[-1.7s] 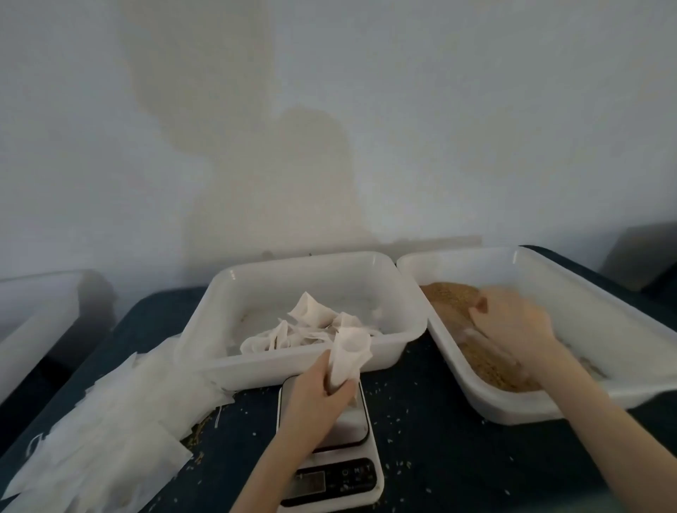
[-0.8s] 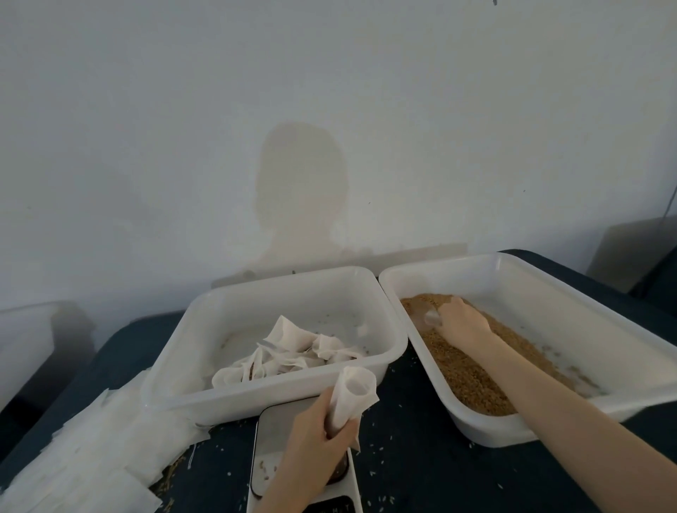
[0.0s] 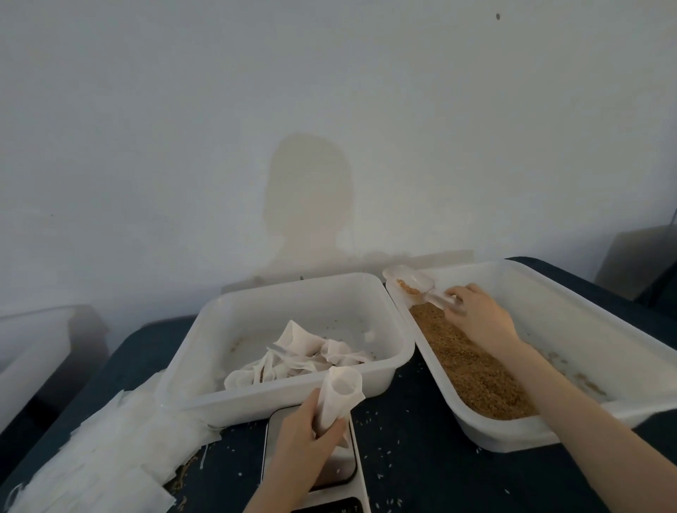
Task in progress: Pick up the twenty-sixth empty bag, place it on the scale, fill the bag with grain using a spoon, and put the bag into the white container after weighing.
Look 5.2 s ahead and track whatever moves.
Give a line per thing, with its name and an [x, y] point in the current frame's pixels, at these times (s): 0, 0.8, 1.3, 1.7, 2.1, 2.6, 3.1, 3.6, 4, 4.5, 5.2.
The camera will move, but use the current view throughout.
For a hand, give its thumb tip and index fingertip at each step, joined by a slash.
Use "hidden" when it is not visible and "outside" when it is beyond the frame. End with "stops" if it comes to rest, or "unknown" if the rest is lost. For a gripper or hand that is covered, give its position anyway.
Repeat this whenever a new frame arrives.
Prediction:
clear plastic scoop: [418, 289] [355, 378] [355, 380] [336, 360] [330, 342] [421, 309] [443, 351] [451, 366] stops
small white drawstring bag: [338, 396] [290, 408] [305, 417] [318, 409] [319, 390] [325, 417] [333, 419] [325, 408] stops
left hand: [344, 419]/[341, 396] [304, 421]/[290, 411] [324, 425]/[304, 390] [340, 402]/[309, 381] [334, 388]/[304, 372] [314, 404]/[327, 405] [329, 420]/[343, 404] [264, 425]/[273, 413] [234, 438]/[248, 434] [237, 439]/[250, 434] [238, 442]/[253, 437]
right hand: [447, 305]/[448, 292] [415, 361]/[389, 356] [407, 358]/[375, 355] [374, 311]/[346, 312] [381, 293]/[357, 312] [438, 318]/[465, 328] [464, 356]/[473, 372] [362, 389]/[367, 407] [367, 400]/[370, 417] [366, 401]/[365, 416] [359, 400]/[356, 413]

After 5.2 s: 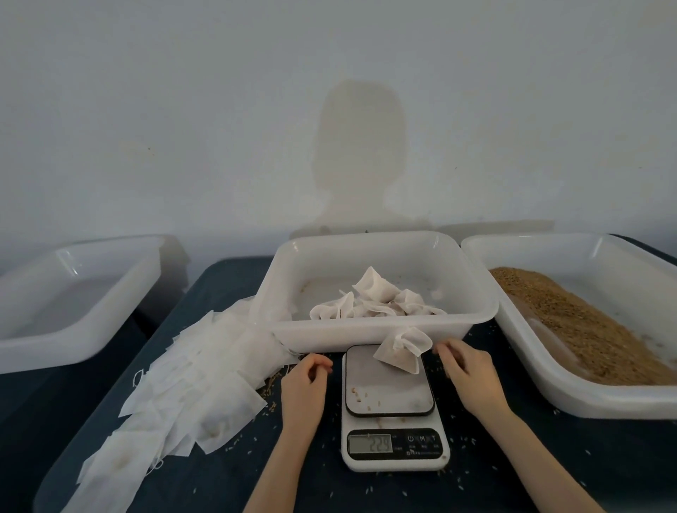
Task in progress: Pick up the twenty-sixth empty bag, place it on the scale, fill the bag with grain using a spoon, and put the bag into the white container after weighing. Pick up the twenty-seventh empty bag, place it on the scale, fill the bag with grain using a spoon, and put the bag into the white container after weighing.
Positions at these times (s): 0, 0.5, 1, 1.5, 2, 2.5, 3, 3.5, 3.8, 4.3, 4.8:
small white drawstring bag: [403, 349] [400, 350] [422, 266] [434, 296] [434, 299] [455, 295] stops
small white drawstring bag: hidden hidden hidden hidden hidden [237, 383] [297, 343] [326, 330] [333, 328] [364, 334] [371, 333]
left hand: [318, 367]/[333, 364] [319, 367]/[333, 365] [319, 367]/[334, 366] [321, 369]/[336, 367] [302, 362]/[307, 358] [257, 384]/[259, 389] [311, 350]/[314, 340] [341, 338]/[345, 336] [344, 336]/[350, 338] [361, 331]/[358, 336] [373, 337]/[369, 342]
right hand: [436, 348]/[432, 359] [410, 340]/[424, 356] [439, 243]/[448, 266] [456, 284]/[454, 297] [438, 282]/[451, 302] [337, 336]/[348, 356] [314, 329]/[306, 352] [338, 326]/[324, 344] [346, 330]/[332, 347] [358, 332]/[374, 328] [371, 339]/[369, 358]

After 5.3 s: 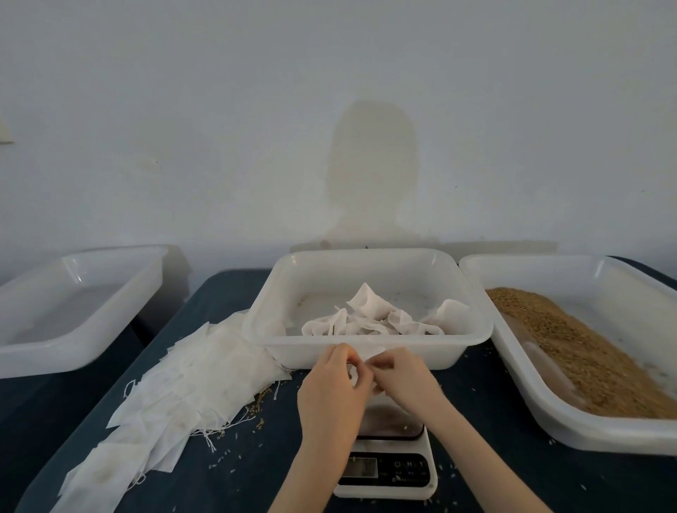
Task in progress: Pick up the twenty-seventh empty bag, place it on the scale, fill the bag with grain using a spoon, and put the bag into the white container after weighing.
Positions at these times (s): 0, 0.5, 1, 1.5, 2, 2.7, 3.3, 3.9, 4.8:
clear plastic scoop: [530, 349] [530, 349] [530, 349] [532, 336] [554, 329] [530, 310] [527, 313] [512, 278] [445, 321]
small white drawstring bag: [366, 360] [380, 369] [402, 357] [453, 352] [456, 357] [458, 365] [459, 372] [442, 361] [357, 339]
left hand: [364, 363]/[360, 367] [402, 409]/[392, 336] [414, 376]/[403, 355] [466, 369]/[459, 342] [465, 372]/[458, 359] [469, 381]/[455, 372] [468, 387]/[455, 380] [451, 375]/[445, 364] [370, 354]/[358, 338]
right hand: [363, 365]/[357, 379] [386, 360]/[388, 374] [427, 341]/[427, 349] [536, 342]/[567, 364] [573, 326]/[586, 344] [548, 319]/[551, 329] [538, 322]/[542, 327] [538, 295]/[536, 285] [499, 322]/[478, 307]

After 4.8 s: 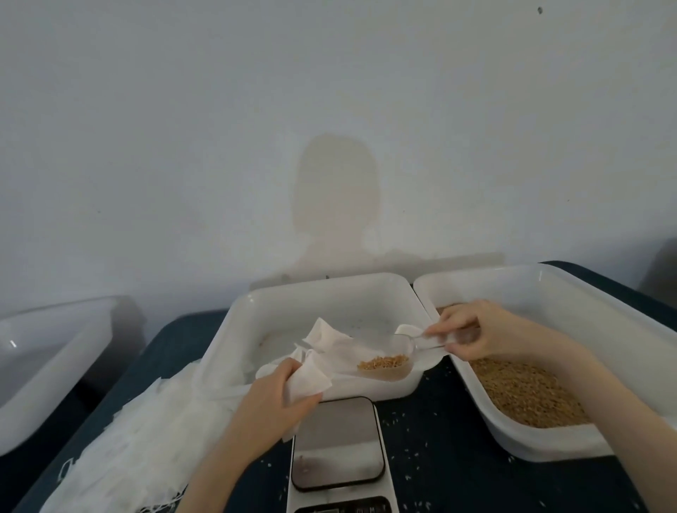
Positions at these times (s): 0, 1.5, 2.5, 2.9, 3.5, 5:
clear plastic scoop: [386, 354] [384, 348] [521, 360] [516, 363] [524, 368] [446, 345]
small white drawstring bag: [307, 381] [352, 389] [366, 395] [369, 395] [373, 395] [355, 392]
left hand: [320, 396]/[309, 379] [369, 393]/[350, 395] [380, 397]/[362, 376] [362, 403]/[358, 389] [393, 395]/[374, 373] [372, 395]/[358, 375]
right hand: [442, 346]/[419, 334] [411, 308]/[384, 296] [561, 343]/[553, 341] [563, 357]/[546, 352] [563, 357]/[546, 343] [483, 352]/[468, 337]

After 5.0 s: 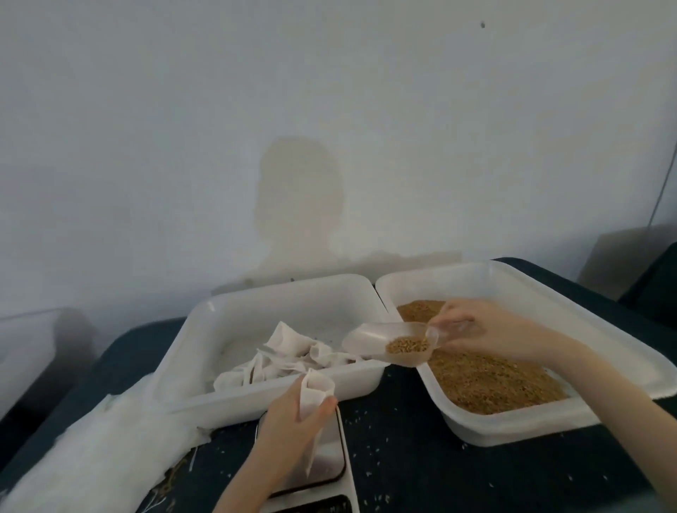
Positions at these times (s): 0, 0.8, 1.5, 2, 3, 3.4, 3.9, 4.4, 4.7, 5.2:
clear plastic scoop: [400, 342] [356, 372] [329, 347] [354, 340] [439, 354] [453, 368] stops
small white drawstring bag: [315, 393] [304, 404] [314, 395] [312, 382] [292, 423] [287, 423] stops
left hand: [332, 395]/[319, 376] [329, 414]/[312, 402] [342, 398]/[314, 396] [325, 370]/[316, 378] [286, 426]/[288, 404] [248, 456]/[256, 413] [226, 442]/[236, 435] stops
right hand: [435, 347]/[422, 333] [388, 354]/[370, 340] [377, 317]/[348, 325] [390, 333]/[375, 319] [449, 347]/[464, 353] [343, 407]/[349, 418] [349, 412]/[349, 419] [349, 414]/[346, 419] stops

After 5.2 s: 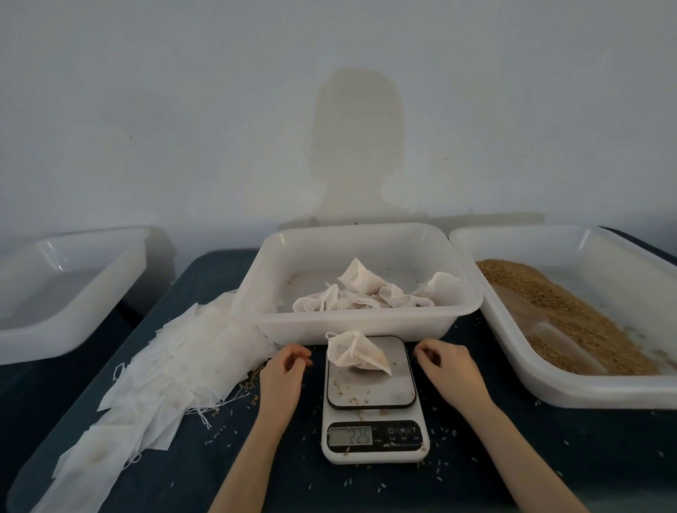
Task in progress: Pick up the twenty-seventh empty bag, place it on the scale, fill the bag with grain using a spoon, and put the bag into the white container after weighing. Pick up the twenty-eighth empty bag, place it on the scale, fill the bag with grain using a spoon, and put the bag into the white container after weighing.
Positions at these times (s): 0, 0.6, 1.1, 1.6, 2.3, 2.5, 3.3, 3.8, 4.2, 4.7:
small white drawstring bag: [357, 352] [357, 352] [342, 322] [325, 302] [306, 304] stops
small white drawstring bag: hidden hidden hidden hidden [235, 346] [234, 351] [309, 336] [335, 322] [350, 356] [349, 354]
left hand: [299, 359]/[312, 355] [338, 364]/[326, 336] [335, 299]/[338, 293] [315, 298]/[315, 315] [245, 368]/[247, 359] [240, 361]/[246, 365] [309, 328]/[305, 326] [340, 329]/[336, 338] [364, 345]/[365, 327] [346, 330]/[353, 329]
right hand: [415, 354]/[411, 361] [415, 354]/[411, 361] [415, 356]/[411, 364] [415, 356]/[411, 364] [415, 357]/[411, 362] [418, 355]/[410, 357] [313, 361]/[316, 353] [335, 336]/[341, 347] [347, 333]/[351, 356] [345, 336]/[354, 352]

